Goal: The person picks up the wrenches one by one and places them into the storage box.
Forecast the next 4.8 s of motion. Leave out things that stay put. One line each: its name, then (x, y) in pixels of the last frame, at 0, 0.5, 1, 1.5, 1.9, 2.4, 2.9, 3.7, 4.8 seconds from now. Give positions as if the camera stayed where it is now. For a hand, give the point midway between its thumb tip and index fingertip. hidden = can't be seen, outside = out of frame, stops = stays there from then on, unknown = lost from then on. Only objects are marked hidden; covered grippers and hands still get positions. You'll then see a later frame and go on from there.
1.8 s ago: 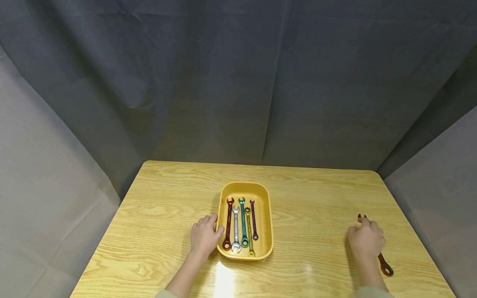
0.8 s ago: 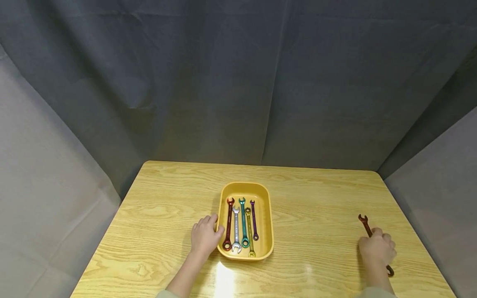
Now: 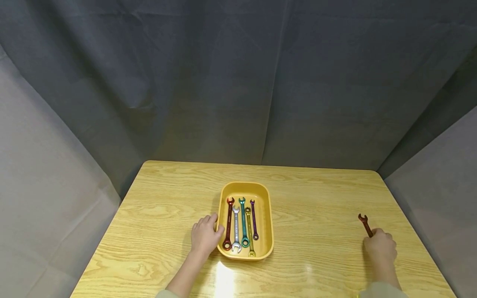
large reddish-brown wrench: (376, 244) (375, 245) (375, 245) (374, 246) (374, 247) (369, 243) (361, 236) (340, 229) (313, 221)
right hand: (374, 232) (373, 233) (372, 236) (371, 237) (370, 238) (367, 235) (359, 228) (341, 222) (315, 214)

